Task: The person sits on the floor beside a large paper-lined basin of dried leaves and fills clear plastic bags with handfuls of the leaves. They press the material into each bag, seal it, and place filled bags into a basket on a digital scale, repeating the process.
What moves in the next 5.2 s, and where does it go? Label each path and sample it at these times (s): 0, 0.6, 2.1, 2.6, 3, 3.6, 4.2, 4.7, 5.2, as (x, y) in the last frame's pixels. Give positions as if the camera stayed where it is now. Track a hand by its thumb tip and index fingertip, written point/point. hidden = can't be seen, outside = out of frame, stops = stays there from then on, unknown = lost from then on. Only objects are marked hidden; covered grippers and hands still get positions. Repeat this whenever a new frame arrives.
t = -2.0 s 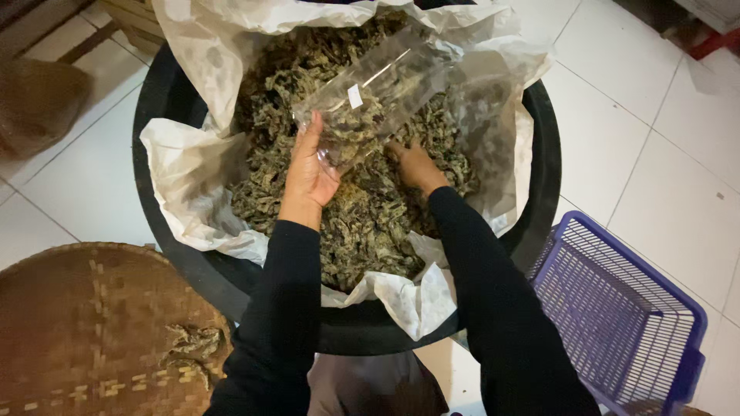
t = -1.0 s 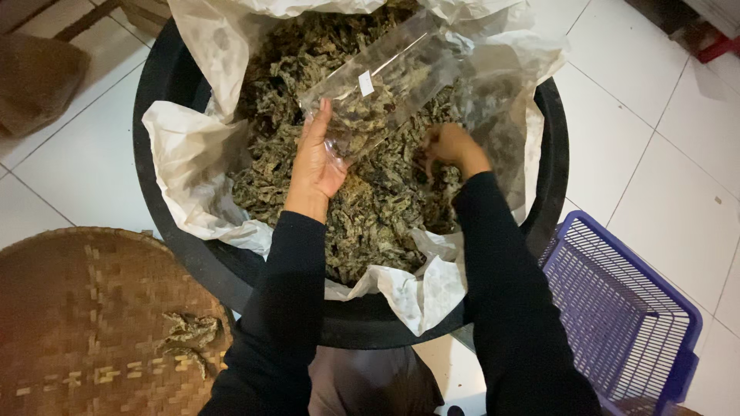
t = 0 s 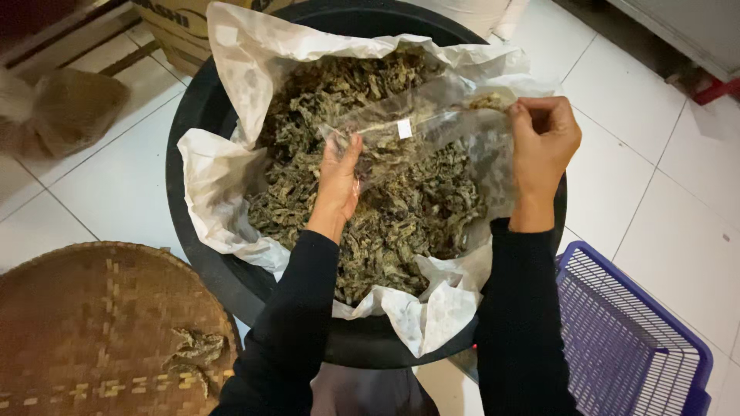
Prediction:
clear plastic bag of dried leaves: (410, 127) (408, 140) (382, 121) (384, 122) (386, 121) (379, 118) (391, 131) (409, 155) (395, 162)
handful of dried leaves: hidden hidden hidden hidden (410, 198) (417, 172) (493, 100) hidden hidden
left hand: (357, 139)/(333, 131) (369, 143)/(349, 126) (311, 131)/(349, 127) (313, 131)/(347, 128) (319, 129)/(352, 129) (316, 131)/(344, 128) (327, 131)/(342, 130) (374, 153)/(369, 149) (360, 154)/(359, 144)
right hand: (515, 104)/(521, 107) (486, 118)/(490, 121) (416, 184)/(423, 149) (400, 182)/(416, 163) (405, 208)/(402, 198) (420, 175)/(416, 160) (507, 126)/(515, 117) (455, 143)/(466, 140) (436, 160)/(434, 147)

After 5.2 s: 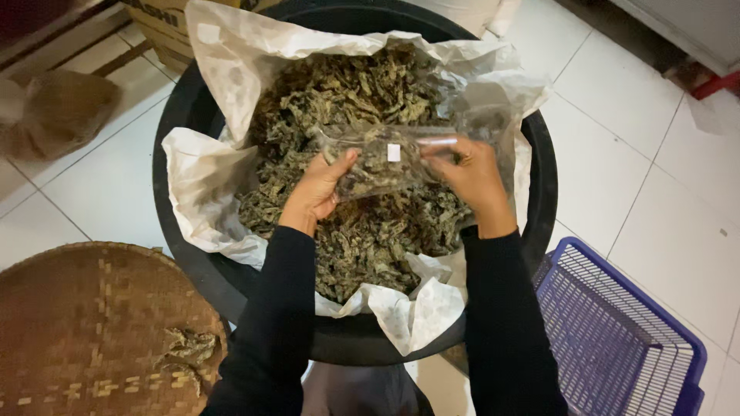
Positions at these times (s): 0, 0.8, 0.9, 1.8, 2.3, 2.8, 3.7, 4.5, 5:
clear plastic bag of dried leaves: (387, 159) (309, 101) (316, 102) (336, 104) (394, 123) (405, 142) (448, 195) (522, 362) (581, 352)
handful of dried leaves: hidden hidden hidden (406, 189) (516, 78) hidden hidden hidden hidden
left hand: (352, 152)/(352, 142) (272, 129)/(308, 119) (276, 129)/(312, 119) (294, 129)/(322, 121) (344, 134)/(363, 133) (374, 143)/(383, 141) (404, 168)/(452, 206) (483, 357)/(517, 289) (562, 353)/(595, 315)
right hand: (428, 157)/(425, 144) (394, 210)/(392, 188) (391, 215)/(391, 191) (404, 199)/(398, 188) (521, 90)/(512, 70) (463, 130)/(455, 102) (467, 136)/(457, 129) (552, 384)/(514, 322) (591, 369)/(587, 347)

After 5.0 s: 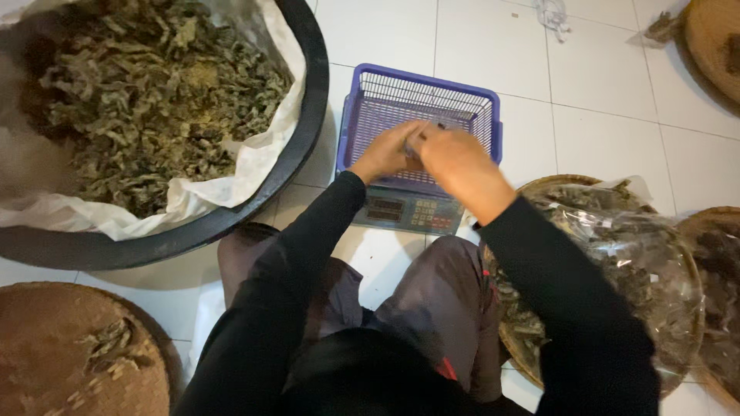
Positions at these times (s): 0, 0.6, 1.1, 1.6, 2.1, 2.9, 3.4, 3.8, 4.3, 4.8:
clear plastic bag of dried leaves: (414, 148) (419, 168) stops
left hand: (426, 167)/(430, 122) (400, 191)/(418, 143) (258, 242)/(249, 229) (228, 279)/(222, 272) (257, 268)/(249, 261) (258, 268)/(253, 261) (261, 268)/(255, 262) (258, 268)/(252, 260) stops
right hand: (428, 156)/(418, 142) (428, 187)/(421, 172) (487, 222)/(488, 200) (456, 203)/(456, 194) (424, 188)/(425, 182) (431, 175)/(435, 169) (514, 193)/(527, 191) unknown

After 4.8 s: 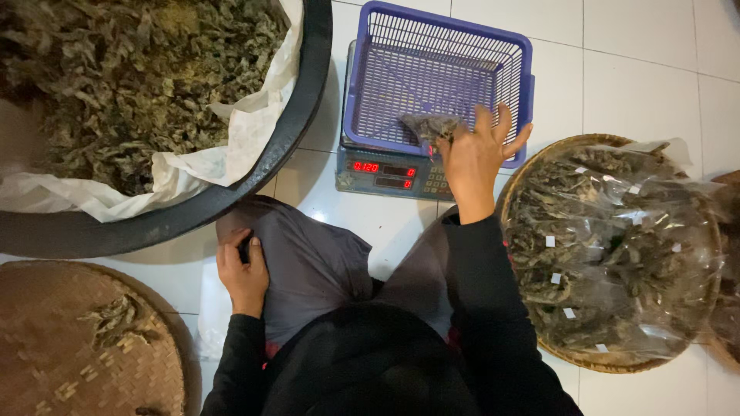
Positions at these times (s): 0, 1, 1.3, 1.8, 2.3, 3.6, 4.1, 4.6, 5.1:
clear plastic bag of dried leaves: (432, 131) (432, 131) (432, 131) (430, 129) (570, 125) hidden hidden hidden hidden
left hand: (255, 239)/(249, 233) (258, 239)/(251, 233) (253, 239)/(246, 232) (233, 233)/(226, 226) (222, 230)/(218, 225) (213, 263)/(201, 257) (248, 281)/(215, 286) (243, 257)/(233, 265) (226, 288)/(215, 276)
right hand: (440, 142)/(455, 138) (325, 91)/(338, 35) (450, 158)/(458, 121) (445, 149)/(445, 137) (624, 133)/(630, 131) unknown

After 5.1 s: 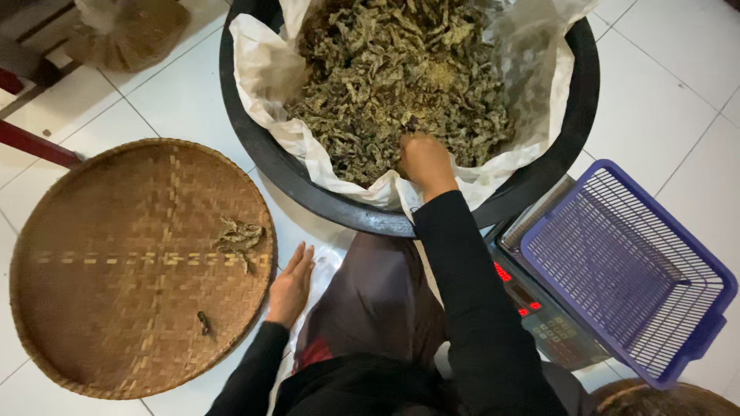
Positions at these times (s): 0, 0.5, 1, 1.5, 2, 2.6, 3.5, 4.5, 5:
empty clear plastic bag: (314, 283) (358, 139) (432, 108) (450, 138) (459, 141) (439, 91) (402, 119) (430, 49) (402, 86)
left hand: (312, 265)/(311, 251) (322, 112)/(306, 95) (417, 86)/(420, 85) (452, 106)/(444, 106) (469, 118)/(456, 117) (438, 100)/(420, 92) (418, 111)/(418, 93) (457, 113)/(452, 105) (340, 37)/(351, 35)
right hand: (408, 151)/(408, 150) (428, 116)/(430, 115) (492, 57)/(487, 61) (496, 63)/(493, 63) (517, 62)/(513, 62) (464, 55)/(459, 50) (444, 86)/(450, 76) (451, 73)/(463, 41) (407, 97)/(396, 73)

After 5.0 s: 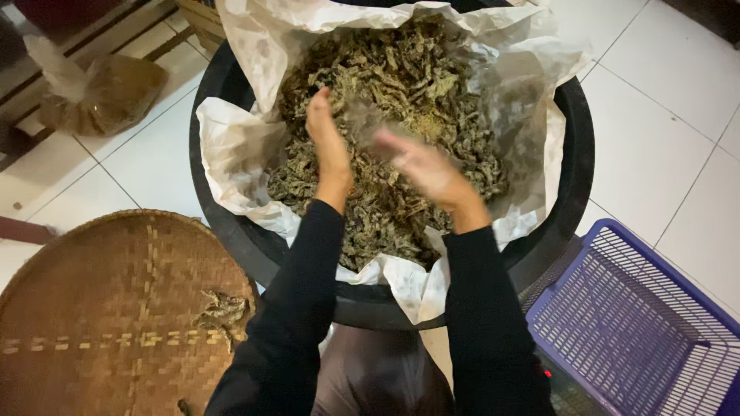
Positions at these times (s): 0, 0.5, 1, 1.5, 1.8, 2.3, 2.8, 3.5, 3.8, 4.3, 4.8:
empty clear plastic bag: (387, 144) (393, 176) (410, 177) (400, 167) (400, 161) (359, 109) (347, 110) (342, 111) stops
left hand: (320, 101)/(332, 94) (336, 107)/(345, 105) (381, 111)/(376, 95) (377, 109)/(368, 110) (382, 109)/(372, 104) (297, 103)/(326, 96) (278, 105)/(328, 96) (274, 102)/(328, 100) (269, 102)/(311, 116) (273, 101)/(322, 100) (276, 100)/(321, 105)
right hand: (393, 157)/(380, 131) (368, 171)/(350, 142) (379, 161)/(369, 118) (378, 174)/(365, 141) (374, 163)/(367, 123) (498, 113)/(491, 97) (453, 165)/(476, 154) (437, 194)/(447, 187) (441, 151)/(433, 147) (410, 170)/(435, 154) (437, 161)/(455, 153)

